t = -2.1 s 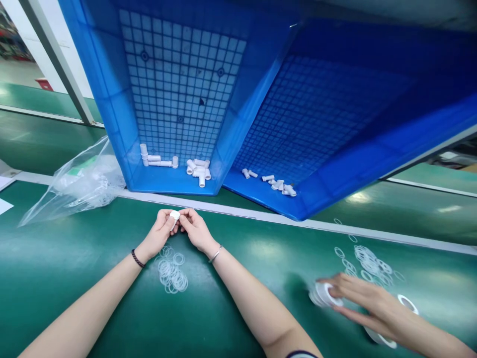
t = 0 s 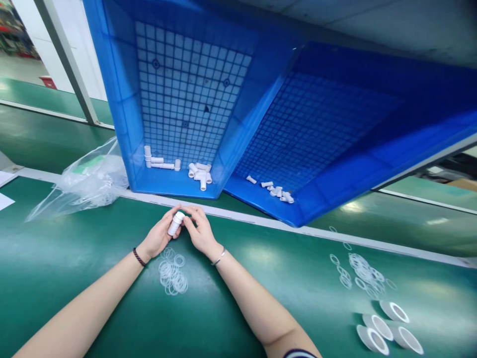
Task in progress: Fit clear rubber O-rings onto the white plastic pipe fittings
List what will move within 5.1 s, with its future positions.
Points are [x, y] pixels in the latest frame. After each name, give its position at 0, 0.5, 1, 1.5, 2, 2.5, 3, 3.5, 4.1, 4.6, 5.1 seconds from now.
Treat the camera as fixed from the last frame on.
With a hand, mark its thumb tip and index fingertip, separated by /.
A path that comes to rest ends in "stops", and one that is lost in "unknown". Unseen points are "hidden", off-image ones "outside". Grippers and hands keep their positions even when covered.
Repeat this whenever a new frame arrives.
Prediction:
white plastic pipe fitting: [174, 226] [173, 220] [171, 214] [168, 212] [171, 214] [178, 228] [179, 218] [175, 226] [249, 220] [272, 242] [297, 265]
white flanged plastic insert: [180, 216] [174, 211] [172, 209] [170, 208] [175, 211] [187, 228] [185, 216] [181, 216] [246, 220] hidden hidden
white plastic pipe fitting: [148, 151] [148, 151] [148, 151] [148, 151] [148, 151] [148, 151] [148, 151] [148, 151] [148, 151] [154, 168] [162, 189]
left hand: [173, 212]/[181, 209] [173, 216]/[177, 205] [172, 215]/[172, 202] [169, 211]/[168, 198] [172, 216]/[173, 208] [183, 231]/[183, 227] [180, 219]/[179, 215] [174, 212]/[176, 211] [176, 180]/[175, 178] [155, 152]/[159, 151] [162, 189]/[160, 183]
right hand: [185, 218]/[181, 212] [177, 226]/[175, 220] [178, 228]/[173, 222] [170, 243]/[171, 243] [173, 238]/[171, 240] [188, 220]/[185, 224] [184, 217]/[181, 217] [182, 223]/[182, 219] [250, 225]/[249, 225] [279, 244]/[283, 243] [168, 249]/[169, 247]

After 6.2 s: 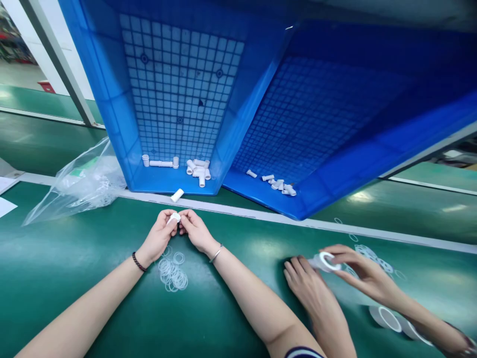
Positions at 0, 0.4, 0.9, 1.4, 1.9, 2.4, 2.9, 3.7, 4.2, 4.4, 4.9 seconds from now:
white plastic pipe fitting: [174, 219] [172, 224] [170, 227] [173, 227] [173, 221] [172, 220] [161, 213] [171, 225] [170, 225] [168, 225] [231, 212]
white plastic pipe fitting: [177, 195] [177, 195] [221, 197] [225, 188] stops
white flanged plastic insert: [251, 173] [251, 173] [251, 173] [251, 173] [251, 172] [175, 210] [164, 209] [179, 224] [172, 216] [170, 215] [225, 212]
left hand: [177, 218]/[176, 215] [174, 215]/[175, 219] [173, 217]/[175, 222] [176, 220]/[177, 222] [172, 214]/[178, 211] [179, 226]/[176, 211] [165, 214]/[165, 203] [177, 229]/[177, 222] [171, 216]/[174, 216] [167, 212]/[169, 209] [193, 205]/[196, 198]
right hand: [179, 216]/[178, 219] [179, 218]/[178, 220] [216, 205]/[215, 199] [232, 191]/[229, 181] [255, 174]/[254, 170] [176, 217]/[176, 205] [168, 245]/[169, 246] [181, 217]/[180, 218] [179, 214]/[177, 218] [176, 221]/[176, 219] [234, 219]/[233, 217]

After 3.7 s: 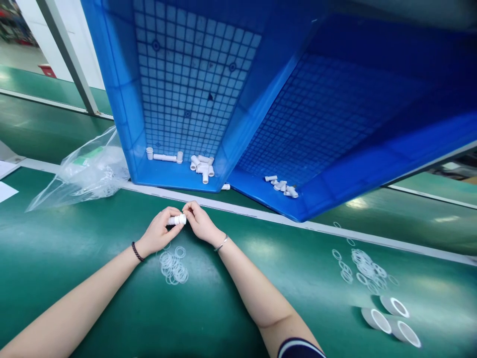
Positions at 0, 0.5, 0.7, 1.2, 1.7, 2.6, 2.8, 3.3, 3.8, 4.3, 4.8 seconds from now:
white plastic pipe fitting: [175, 220] [174, 219] [172, 219] [236, 210] [307, 264] hidden hidden hidden hidden hidden hidden
white plastic pipe fitting: [226, 187] [226, 187] [226, 187] [226, 187] [226, 187] [208, 206] [173, 234] [174, 236] [171, 242] [172, 239] [178, 227]
white flanged plastic insert: [183, 219] [177, 210] [174, 209] [231, 210] hidden hidden hidden hidden hidden hidden hidden
white plastic pipe fitting: hidden hidden hidden hidden [204, 168] [157, 202] [156, 205] [159, 206] stops
left hand: [181, 224]/[181, 217] [176, 210]/[178, 211] [172, 207]/[173, 204] [198, 201]/[201, 194] [210, 184]/[209, 182] [161, 207]/[162, 195] [160, 208]/[161, 197] [163, 210]/[165, 199] stops
right hand: [185, 212]/[184, 213] [183, 209]/[180, 213] [180, 215]/[180, 214] [239, 217]/[238, 215] [303, 244]/[309, 243] [190, 218]/[192, 215] [163, 234]/[164, 230] [162, 237]/[160, 234] [164, 239]/[166, 244] [168, 236]/[168, 240] [166, 230]/[169, 227]

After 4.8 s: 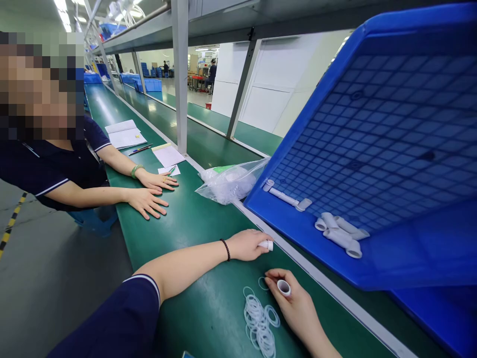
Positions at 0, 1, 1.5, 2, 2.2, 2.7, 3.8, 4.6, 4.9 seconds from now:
white plastic pipe fitting: [284, 287] [317, 292] [311, 290] [313, 286] [315, 287] [293, 285] hidden hidden [327, 301]
white plastic pipe fitting: [266, 245] [283, 272] [277, 277] [284, 281] [281, 267] [272, 256] [273, 265] [282, 267] [278, 251]
white flanged plastic insert: hidden hidden hidden hidden hidden hidden hidden [306, 269] [284, 247]
left hand: [268, 251]/[274, 242] [292, 285]/[283, 264] [280, 287]/[279, 273] [284, 290]/[295, 280] [285, 275]/[286, 264] [279, 255]/[275, 253] [282, 278]/[279, 266] [286, 275]/[288, 266] [284, 259]/[282, 245]
right hand: [268, 278]/[268, 276] [289, 271]/[294, 269] [287, 272]/[291, 272] [295, 272]/[298, 273] [294, 270]/[299, 271] [280, 273]/[281, 258] outside [308, 276]/[304, 269] [297, 283]/[293, 275]

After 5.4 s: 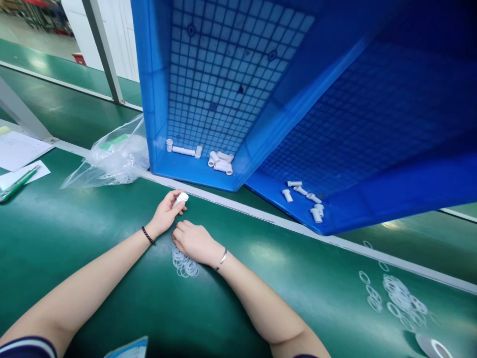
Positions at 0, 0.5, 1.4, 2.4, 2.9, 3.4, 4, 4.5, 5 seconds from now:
white plastic pipe fitting: hidden hidden [202, 225] hidden hidden hidden hidden hidden [220, 222]
white plastic pipe fitting: [180, 201] [188, 212] [189, 212] [188, 217] [186, 207] [339, 269] [365, 292] hidden hidden
white flanged plastic insert: [183, 197] [195, 210] [193, 208] [193, 207] [182, 201] [328, 266] [377, 293] hidden hidden
white plastic pipe fitting: hidden hidden hidden hidden hidden hidden hidden [199, 203] [198, 217]
left hand: [185, 201]/[184, 193] [193, 218]/[192, 206] [193, 210]/[192, 208] [190, 206]/[194, 202] [184, 201]/[184, 202] [202, 205]/[199, 200] [226, 173]/[227, 168] [203, 200]/[195, 197] [205, 223]/[204, 212]
right hand: [174, 239]/[177, 239] [199, 210]/[197, 211] [196, 207]/[195, 208] [196, 209]/[195, 209] [185, 220]/[185, 214] [333, 268]/[329, 266] [203, 237]/[205, 230] [200, 229]/[199, 229] [209, 216]/[208, 216]

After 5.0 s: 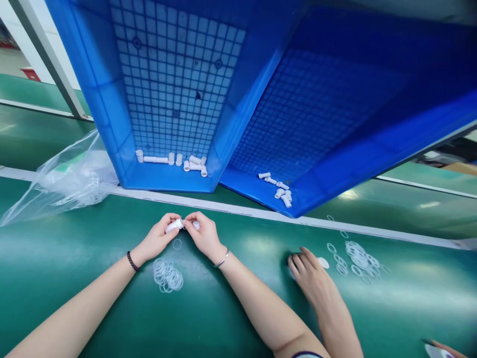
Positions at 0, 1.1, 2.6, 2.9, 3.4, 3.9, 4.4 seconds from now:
white plastic pipe fitting: [196, 226] [192, 231] hidden [195, 212] [194, 216] [192, 219] [191, 222]
white plastic pipe fitting: [174, 226] [175, 225] hidden [172, 226] [164, 218] [166, 217] [172, 227]
white flanged plastic insert: hidden hidden [268, 178] [183, 207] [165, 208] [171, 213] [179, 224]
left hand: [181, 230]/[180, 219] [176, 220]/[175, 219] unknown
right hand: [185, 222]/[184, 222] [179, 223]/[178, 222] [264, 186]/[268, 178] [185, 210]/[185, 202] [178, 241]/[178, 241] [176, 241]/[175, 241] [182, 221]/[182, 222]

